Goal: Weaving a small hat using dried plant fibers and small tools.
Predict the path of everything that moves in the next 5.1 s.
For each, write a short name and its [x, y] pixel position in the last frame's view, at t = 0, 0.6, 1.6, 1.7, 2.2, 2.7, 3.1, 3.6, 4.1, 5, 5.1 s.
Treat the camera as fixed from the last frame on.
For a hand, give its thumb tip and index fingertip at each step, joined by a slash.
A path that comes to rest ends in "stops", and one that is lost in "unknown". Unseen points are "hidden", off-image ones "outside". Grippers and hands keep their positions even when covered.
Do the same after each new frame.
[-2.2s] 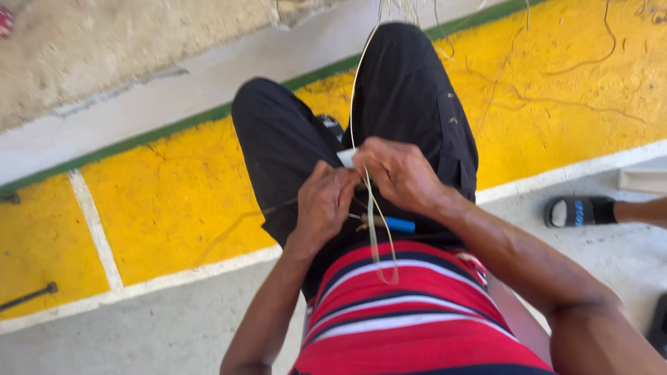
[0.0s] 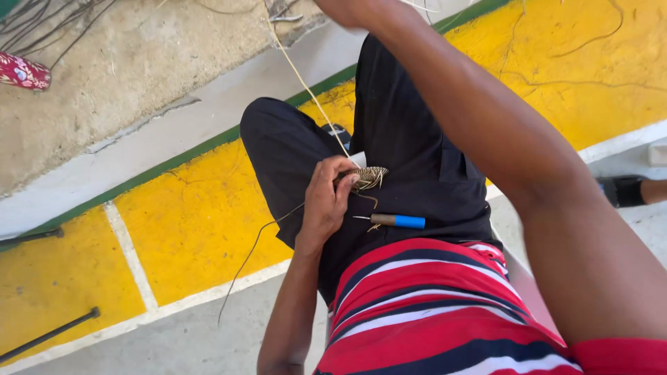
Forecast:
small round woven hat: [367, 177] [357, 160] [367, 172] [371, 179] [367, 177] [355, 178] [357, 186] [362, 179] stops
long pale fiber strand: [292, 65] [281, 68] [316, 85] [324, 80] [366, 79] [382, 66] [302, 109] [340, 90] [383, 69] [420, 59] [424, 58]
left hand: [355, 174]/[353, 164] [347, 150]/[340, 145] [361, 167]/[355, 160] [366, 175]/[361, 169] [360, 168]/[360, 162] [345, 168]/[347, 157] [360, 167]/[360, 160] [350, 153]/[354, 148] [353, 173]/[345, 166] stops
right hand: [335, 37]/[339, 49] [396, 175]/[391, 166] [378, 163]/[374, 152] [375, 156]/[368, 149] [370, 119]/[372, 120] outside [372, 173]/[364, 170] unknown

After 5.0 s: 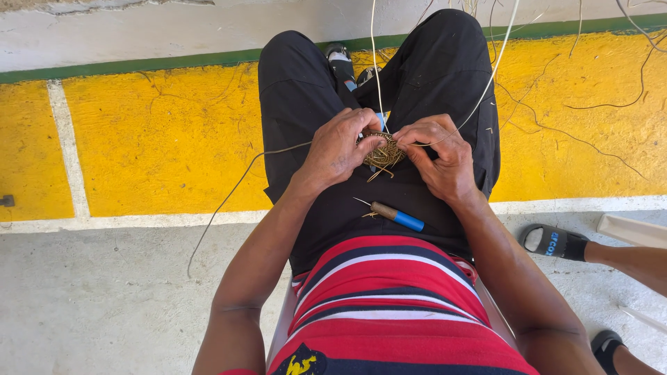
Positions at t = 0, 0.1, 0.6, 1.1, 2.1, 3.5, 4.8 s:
small round woven hat: [382, 151] [381, 151] [377, 151] [389, 160] [394, 165] [388, 153] [390, 156]
long pale fiber strand: [504, 42] [508, 42] [520, 52] [502, 115] [434, 45] [439, 45] [428, 193]
left hand: [385, 143]/[376, 133] [385, 143]/[376, 132] [379, 141]/[375, 136] [383, 155]/[380, 148] [386, 165]/[383, 156] [384, 142]/[391, 138] [383, 152]/[397, 146]
right hand: [398, 147]/[401, 142] [396, 146]/[398, 140] [388, 149]/[395, 140] [408, 144]/[402, 133] [403, 174]/[403, 160] [403, 127]/[400, 117] [399, 130]/[392, 119]

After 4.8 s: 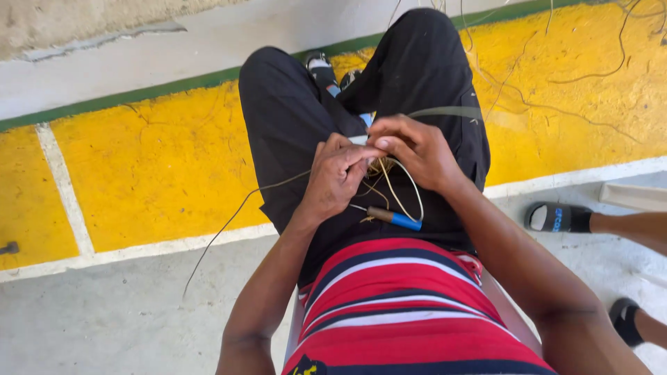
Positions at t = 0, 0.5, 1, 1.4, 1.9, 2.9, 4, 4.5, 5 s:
small round woven hat: [375, 161] [380, 162] [372, 158] [362, 158] [368, 161] [368, 160] [363, 165] [357, 159] [358, 152]
long pale fiber strand: [417, 193] [397, 132] [373, 58] [320, 108] [335, 82] [407, 31] [253, 159] [249, 135] [325, 103]
left hand: [368, 158]/[380, 151] [369, 160]/[383, 153] [360, 144]/[364, 139] [352, 134]/[365, 132] [347, 134]/[352, 133] [368, 154]/[356, 145] [368, 161]/[360, 148] [361, 156]/[354, 143] [358, 150]/[347, 139]

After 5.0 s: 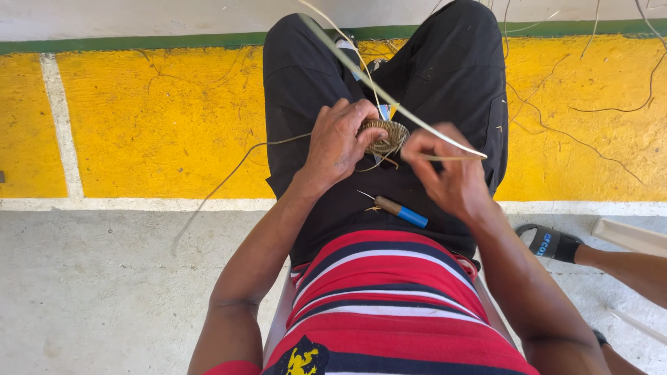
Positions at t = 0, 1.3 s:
long pale fiber strand: [365, 78] [513, 116]
awl with blue and brown handle: [400, 211] [420, 173]
left hand: [384, 135]/[376, 121] [394, 137]/[386, 133]

